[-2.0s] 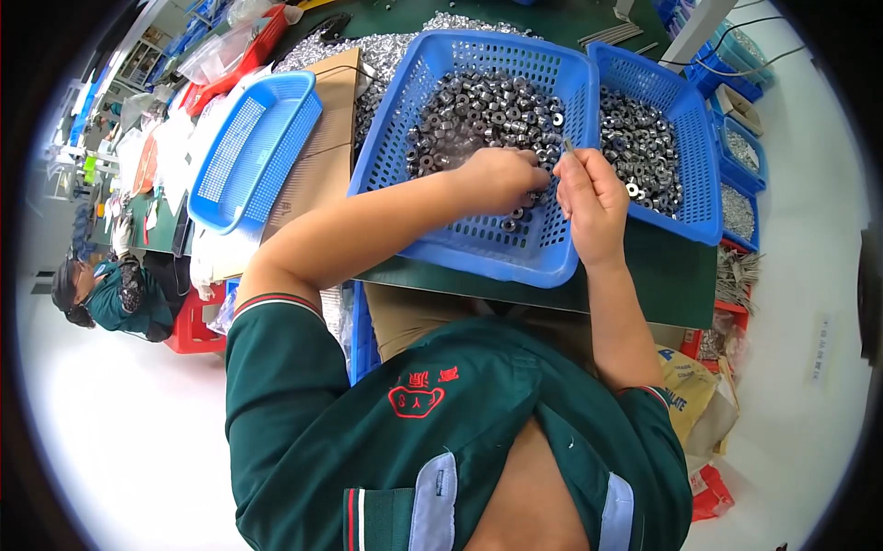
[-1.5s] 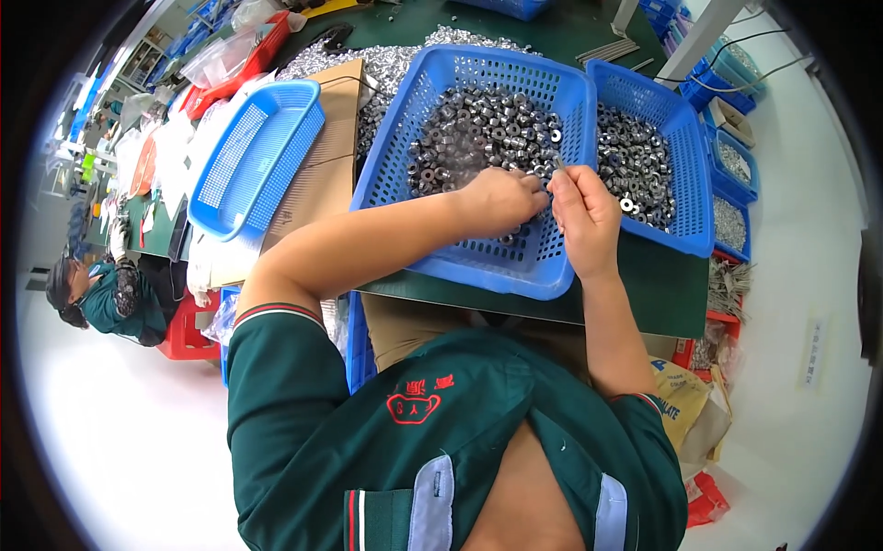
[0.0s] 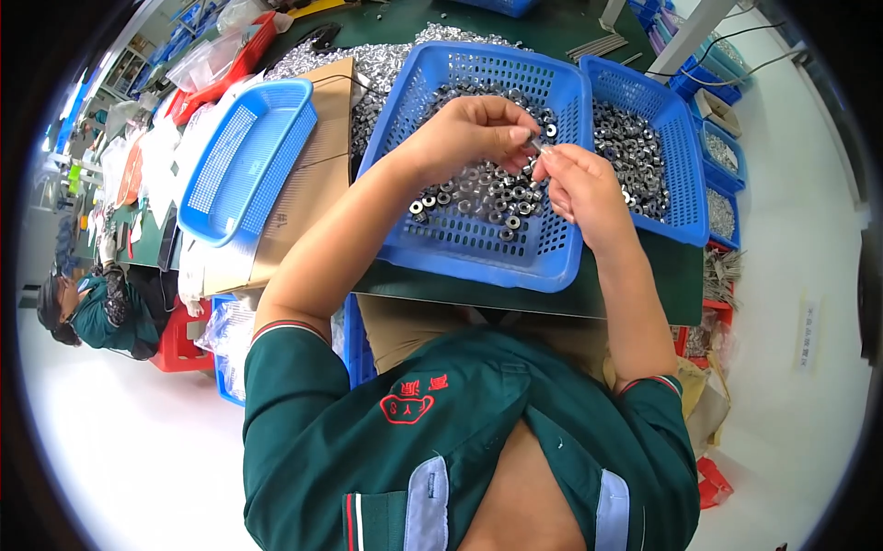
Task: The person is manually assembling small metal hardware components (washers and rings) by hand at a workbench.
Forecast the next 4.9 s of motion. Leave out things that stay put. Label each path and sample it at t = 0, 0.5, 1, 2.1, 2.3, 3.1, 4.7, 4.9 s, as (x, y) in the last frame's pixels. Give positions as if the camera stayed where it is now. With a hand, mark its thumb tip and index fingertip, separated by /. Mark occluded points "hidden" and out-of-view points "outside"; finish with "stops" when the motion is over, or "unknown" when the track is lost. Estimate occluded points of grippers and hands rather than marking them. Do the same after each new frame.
thin metal pin tool: (541, 149) (544, 175) (544, 165) stops
left hand: (523, 132)/(531, 133) (512, 194)/(521, 184) (527, 148)/(528, 142) (534, 140)/(539, 147) (521, 141)/(529, 144) (523, 192)/(520, 187) (524, 158)/(526, 161) (517, 231)/(515, 217)
right hand: (543, 156)/(538, 179) (561, 162)/(546, 179) (561, 164)/(549, 170) (540, 164)/(537, 184) (547, 166)/(538, 186) stops

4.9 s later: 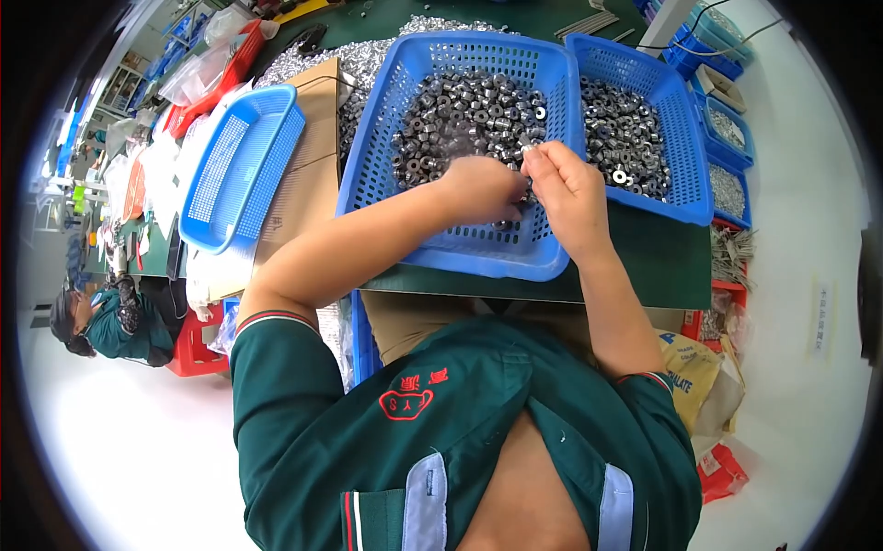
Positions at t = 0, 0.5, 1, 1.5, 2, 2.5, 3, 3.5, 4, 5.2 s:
thin metal pin tool: (527, 149) (531, 151) (573, 129) (565, 134) (531, 146) (516, 156) (526, 136) (534, 139) (543, 142) (512, 155)
small metal ring: hidden hidden hidden hidden (518, 128) (514, 151) (534, 127) hidden hidden hidden
left hand: (513, 218)/(511, 204) (531, 178)/(522, 180) (514, 160)/(517, 146) (512, 176)/(514, 160) (513, 120)/(522, 115) (515, 137)/(503, 141) (538, 120)/(538, 113) (643, 183)/(654, 179) (543, 71)/(542, 60) (500, 145)/(507, 141)
right hand: (529, 155)/(527, 169) (535, 154)/(530, 172) (576, 141)/(559, 155) (566, 146)/(553, 161) (537, 155)/(532, 167) (515, 163)/(530, 175) (523, 147)/(521, 168) (493, 168)/(493, 136) (544, 146)/(540, 160) (517, 163)/(524, 169)

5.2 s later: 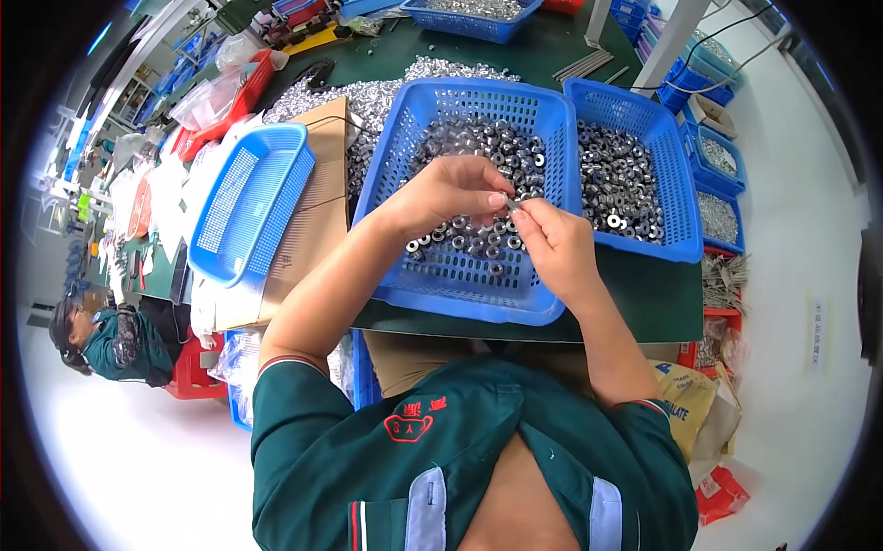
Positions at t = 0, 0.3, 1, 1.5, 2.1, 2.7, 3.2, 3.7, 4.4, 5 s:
left hand: (503, 196)/(509, 192) (502, 196)/(498, 206) (483, 240)/(487, 227) (498, 217)/(490, 212) (505, 187)/(503, 190) (514, 185)/(513, 187) (494, 247)/(502, 239) (497, 248)/(501, 239) (505, 195)/(508, 196) (508, 190)/(516, 190)

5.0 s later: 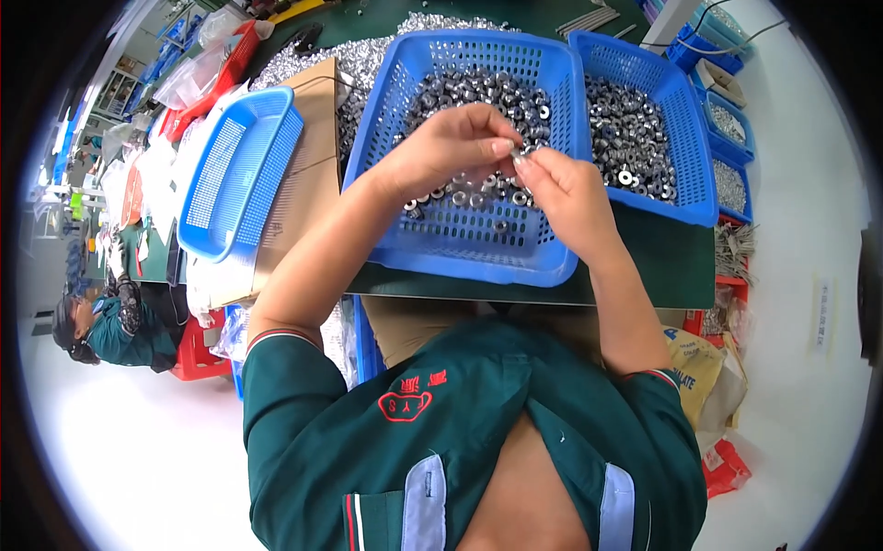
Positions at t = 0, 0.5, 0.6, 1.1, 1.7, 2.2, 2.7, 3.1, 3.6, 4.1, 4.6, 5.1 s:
thin metal pin tool: (519, 156) (524, 159) (524, 158) (530, 159) (509, 168) (509, 155) (526, 150) (540, 147) (557, 142) (547, 149) (525, 154) (513, 151)
small metal ring: hidden hidden hidden (506, 144) (506, 163) (509, 151) (648, 128) hidden hidden hidden hidden hidden
left hand: (510, 143)/(518, 143) (496, 235)/(503, 216) (491, 238)/(501, 219) (498, 139)/(508, 143) (503, 149)/(503, 155) (503, 143)/(509, 141) (644, 141)/(653, 137) (653, 129)/(660, 125) (500, 186)/(507, 176) (498, 199)/(509, 186) (512, 131)/(522, 136) (511, 130)/(507, 145)
right hand: (521, 165)/(526, 181) (527, 164)/(528, 174) (526, 164)/(530, 175) (535, 164)/(534, 171) (515, 180)/(527, 189) (513, 165)/(518, 180) (484, 198)/(494, 196) (490, 199)/(495, 194) (557, 161)/(546, 171) (543, 163)/(541, 169) (529, 165)/(529, 169) (518, 164)/(532, 172)

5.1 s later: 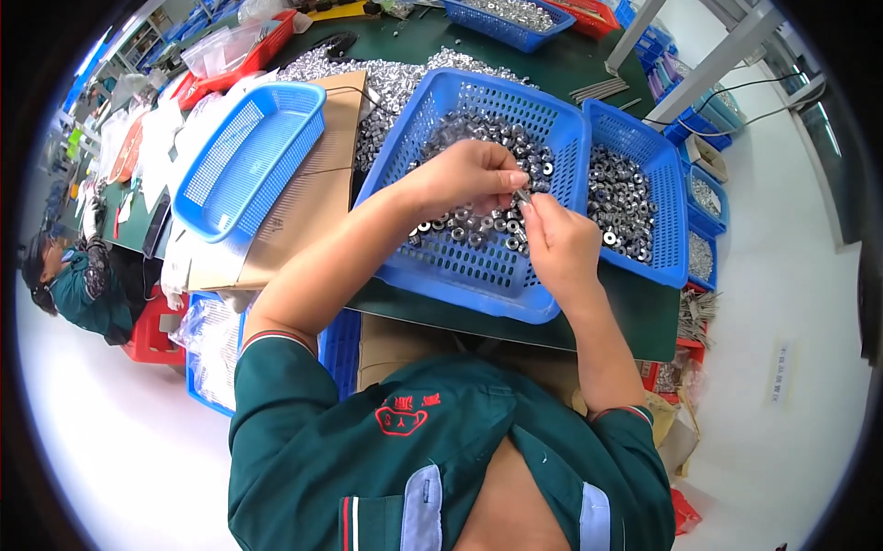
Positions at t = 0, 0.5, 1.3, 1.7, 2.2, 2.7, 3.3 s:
thin metal pin tool: (523, 197) (526, 184) (541, 166) (527, 178) (524, 184) (534, 191) (531, 186)
small metal ring: hidden hidden hidden (514, 165) (520, 179) (532, 185) hidden
left hand: (526, 178)/(518, 191) (521, 170)/(518, 177) (487, 228)/(484, 219) (509, 152)/(506, 156) (518, 174)/(514, 180) (529, 178)/(523, 183) (469, 252)/(480, 240)
right hand: (525, 209)/(535, 219) (524, 190)/(522, 208) (542, 169)/(533, 188) (528, 179)/(521, 198) (523, 194)/(518, 206) stops

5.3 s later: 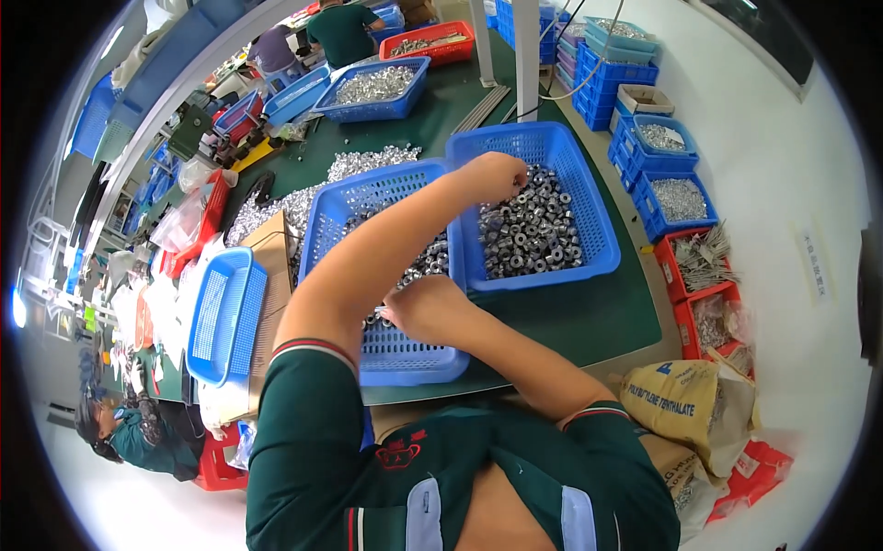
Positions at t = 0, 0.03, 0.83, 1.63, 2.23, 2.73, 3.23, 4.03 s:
thin metal pin tool: hidden hidden (436, 230) (433, 236) (417, 250) (415, 258) (432, 231) (427, 243)
left hand: (515, 193)/(521, 186) (517, 190)/(524, 184) (417, 269)/(420, 258) (424, 262)/(424, 250) (394, 240)/(408, 240) (401, 245)/(402, 252) (420, 275)/(428, 268) (414, 248)/(427, 239)
right hand: (390, 314)/(403, 310) (390, 313)/(401, 308) (442, 238)/(434, 256) (438, 244)/(433, 261) (418, 259)/(420, 272) (415, 264)/(426, 272) (435, 240)/(431, 258) (430, 253)/(431, 266)

